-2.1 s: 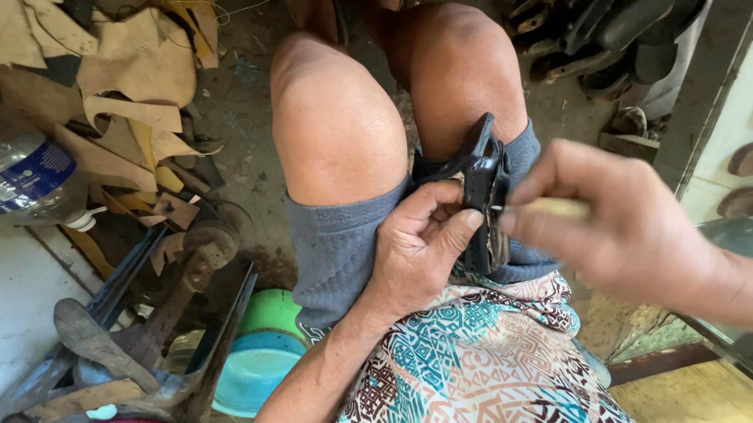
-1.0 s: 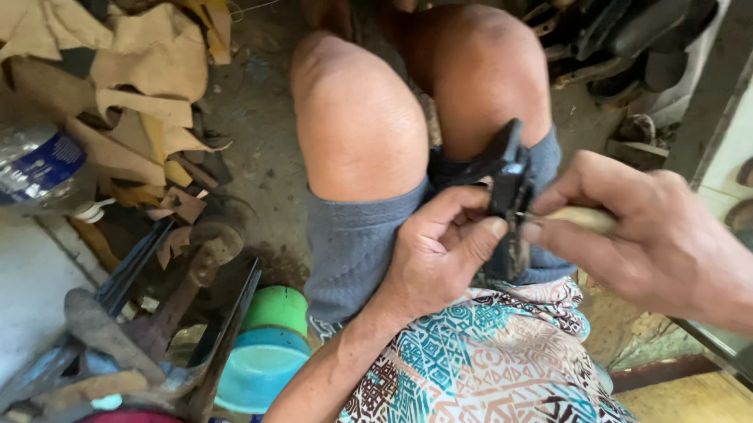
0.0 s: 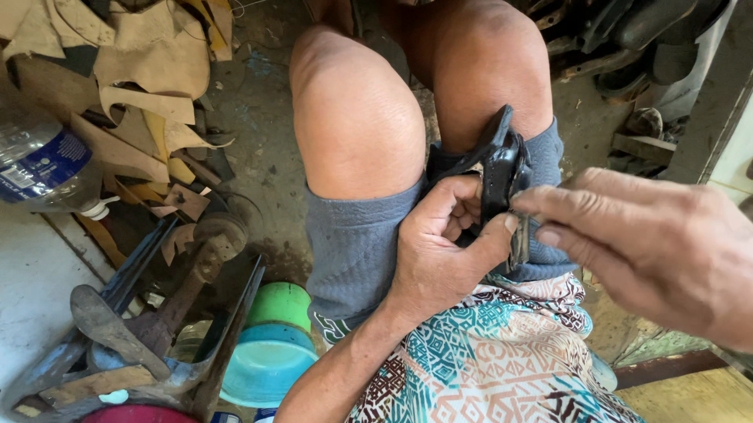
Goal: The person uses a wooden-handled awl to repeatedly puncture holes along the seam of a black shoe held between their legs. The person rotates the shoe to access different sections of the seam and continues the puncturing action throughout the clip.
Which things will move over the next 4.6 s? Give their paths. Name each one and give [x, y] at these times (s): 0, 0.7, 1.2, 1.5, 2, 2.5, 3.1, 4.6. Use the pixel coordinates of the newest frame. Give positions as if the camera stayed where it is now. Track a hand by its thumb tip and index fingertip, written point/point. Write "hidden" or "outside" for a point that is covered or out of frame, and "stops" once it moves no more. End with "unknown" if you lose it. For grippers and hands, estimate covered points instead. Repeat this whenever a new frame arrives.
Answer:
wooden-handled awl: [576, 226] [593, 214] [585, 212] [584, 215] [571, 222] [565, 204] [580, 229] [633, 278]
black leather shoe: [502, 194] [501, 195] [500, 195] [500, 196] [497, 195] [498, 193] [494, 189] [564, 225]
left hand: [509, 219]/[497, 201] [488, 211]/[486, 195] [488, 211]/[485, 196] [487, 211]/[487, 196] [486, 214]/[481, 207] [489, 211]/[483, 203] [491, 202]/[479, 206] [554, 263]/[554, 251]
right hand: [550, 239]/[513, 193] [553, 232]/[558, 196] [546, 231]/[551, 196] [543, 233]/[550, 200] [530, 229]/[523, 208] [521, 218]/[533, 198] [552, 257]/[548, 219] [594, 292]/[603, 262]

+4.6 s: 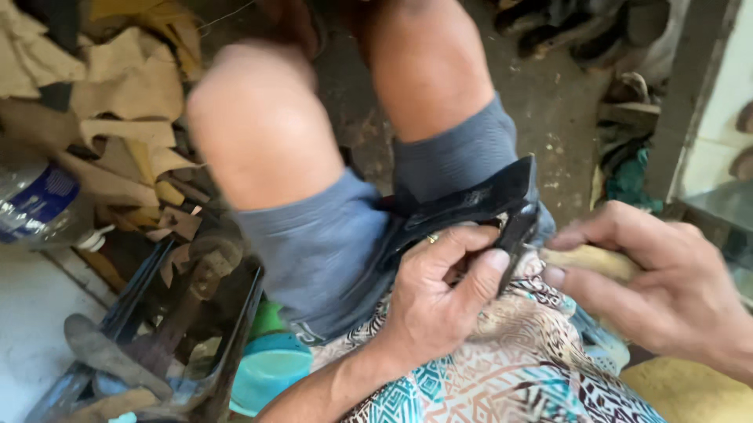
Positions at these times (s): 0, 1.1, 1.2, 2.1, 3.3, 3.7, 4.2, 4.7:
wooden-handled awl: [591, 262] [645, 240] [646, 237] [619, 221] [625, 234] [626, 242] [624, 247] [634, 242]
black leather shoe: [508, 217] [567, 219] [569, 215] [559, 201] [567, 202] [568, 206] [562, 202] [565, 211]
left hand: [499, 258]/[504, 244] [563, 230]/[567, 212] [564, 227]/[566, 208] [551, 214]/[549, 198] [569, 247]/[567, 210] [574, 234]/[561, 234] [563, 224]/[561, 220] [566, 235]/[561, 208]
right hand: [554, 280]/[561, 248] [597, 249]/[602, 235] [600, 246]/[603, 230] [594, 230]/[631, 242] [576, 244]/[596, 231] [592, 262]/[593, 231] [599, 266]/[580, 215] [595, 252]/[606, 219]

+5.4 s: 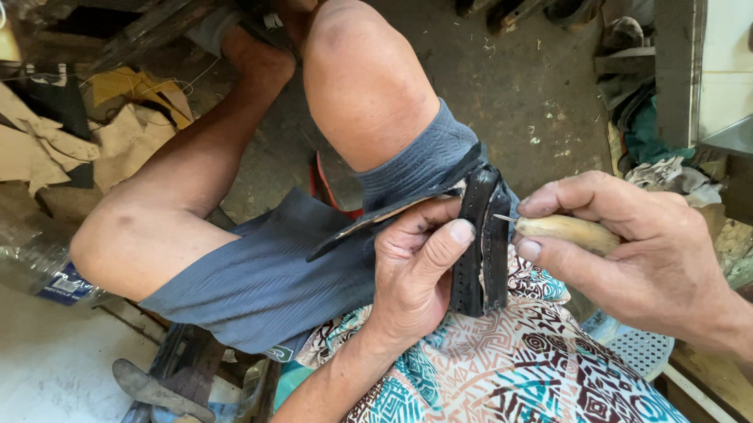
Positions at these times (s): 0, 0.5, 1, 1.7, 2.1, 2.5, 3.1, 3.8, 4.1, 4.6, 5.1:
wooden-handled awl: [566, 230] [562, 231] [566, 230] [560, 210] [557, 201] [545, 198] [547, 219] [560, 222] [558, 216] [578, 231] [576, 234]
black leather shoe: [481, 216] [479, 217] [485, 212] [483, 199] [483, 192] [482, 193] [486, 202] [490, 200] [487, 197] [484, 197] [472, 214]
left hand: [462, 228]/[476, 206] [464, 229]/[473, 207] [479, 232]/[478, 207] [478, 218]/[480, 199] [480, 211]/[480, 195] [477, 213]/[473, 194] [484, 232]/[476, 209] [505, 229]/[495, 218] [499, 226]/[489, 209] [487, 225]/[483, 206] [453, 221]/[466, 207]
right hand: [526, 246]/[532, 211] [522, 247]/[530, 214] [522, 249]/[530, 220] [514, 229]/[534, 214] [511, 220]/[530, 209] [509, 217]/[529, 205] [509, 238]/[522, 215] [530, 245]/[518, 203] [529, 232]/[519, 217] [558, 252]/[513, 209] [539, 250]/[537, 209]

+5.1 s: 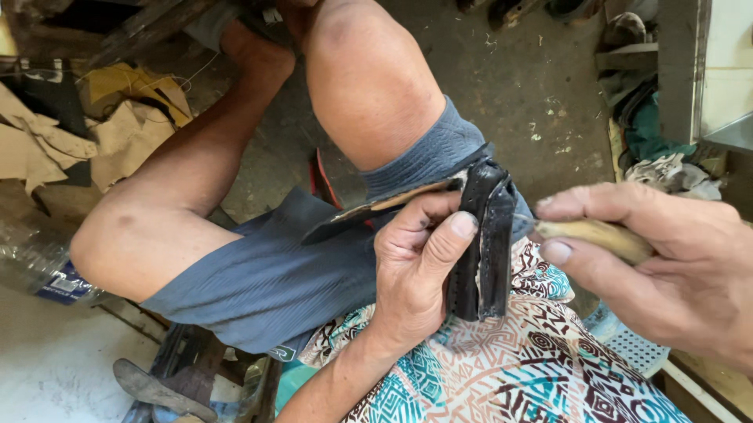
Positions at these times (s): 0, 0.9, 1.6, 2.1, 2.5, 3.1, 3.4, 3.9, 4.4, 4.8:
wooden-handled awl: [588, 234] [574, 220] [577, 225] [568, 205] [562, 198] [559, 187] [561, 205] [577, 201] [605, 219] [584, 219]
black leather shoe: [482, 214] [488, 212] [495, 205] [494, 190] [491, 183] [492, 182] [497, 187] [504, 188] [504, 188] [495, 203]
left hand: [464, 221]/[475, 207] [470, 214]/[482, 203] [489, 218]/[490, 200] [483, 205]/[487, 186] [479, 194]/[485, 175] [483, 196]/[490, 181] [488, 205]/[487, 190] [516, 213]/[507, 200] [508, 212]/[501, 191] [489, 222]/[483, 194]
right hand: [550, 250]/[548, 209] [531, 233]/[538, 208] [536, 234]/[545, 214] [527, 216]/[537, 202] [517, 204]/[531, 198] [518, 204]/[530, 197] [521, 215]/[536, 195] [547, 221]/[531, 197] [570, 237]/[569, 194] [541, 234]/[556, 196]

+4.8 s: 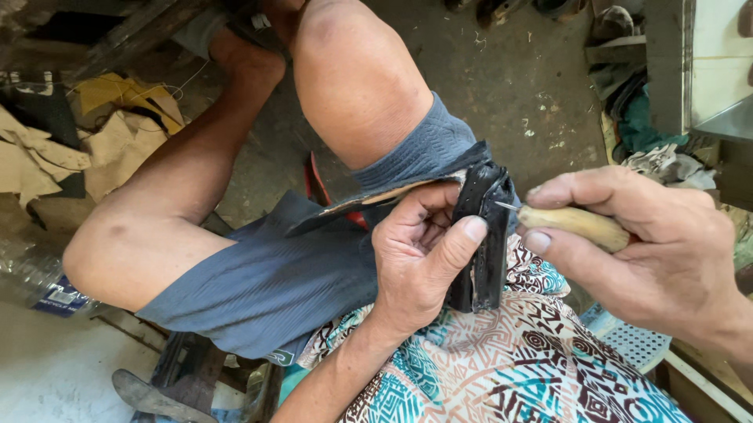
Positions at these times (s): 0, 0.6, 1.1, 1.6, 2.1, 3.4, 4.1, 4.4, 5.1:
wooden-handled awl: [569, 222] [564, 216] [563, 210] [547, 192] [546, 218] [559, 213] [568, 220] [597, 219] [560, 220]
left hand: [476, 228]/[470, 199] [463, 221]/[467, 202] [475, 221]/[473, 200] [467, 212]/[465, 194] [468, 207]/[467, 189] [504, 233]/[496, 206] [493, 217]/[491, 203] [489, 227]/[479, 200] [475, 239]/[460, 204]
right hand: [528, 238]/[542, 199] [524, 234]/[527, 202] [524, 226]/[529, 208] [504, 215]/[515, 202] [505, 201]/[521, 197] [525, 232]/[533, 211] [550, 239]/[513, 205] [560, 242]/[557, 199] [520, 235]/[526, 204]

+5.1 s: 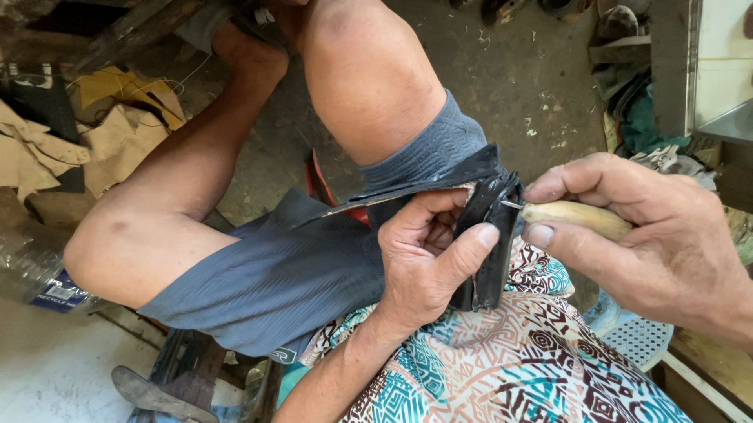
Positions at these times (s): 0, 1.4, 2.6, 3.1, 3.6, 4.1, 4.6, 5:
wooden-handled awl: [573, 216] [545, 207] [560, 202] [583, 227] [575, 229] [562, 220] [565, 217] [569, 218]
black leather shoe: [486, 210] [477, 199] [490, 194] [488, 194] [468, 219] stops
left hand: [486, 236]/[470, 200] [474, 218]/[466, 196] [510, 230]/[495, 202] [498, 218]/[484, 198] [463, 238]/[451, 205] [462, 237]/[460, 214] [467, 233]/[463, 210] [469, 239]/[459, 216]
right hand: [532, 231]/[538, 201] [507, 216]/[512, 201] [529, 216]/[516, 206] [559, 246]/[517, 204] [531, 252]/[538, 203] [515, 234]/[514, 197] [520, 230]/[521, 200] [519, 231]/[526, 199]

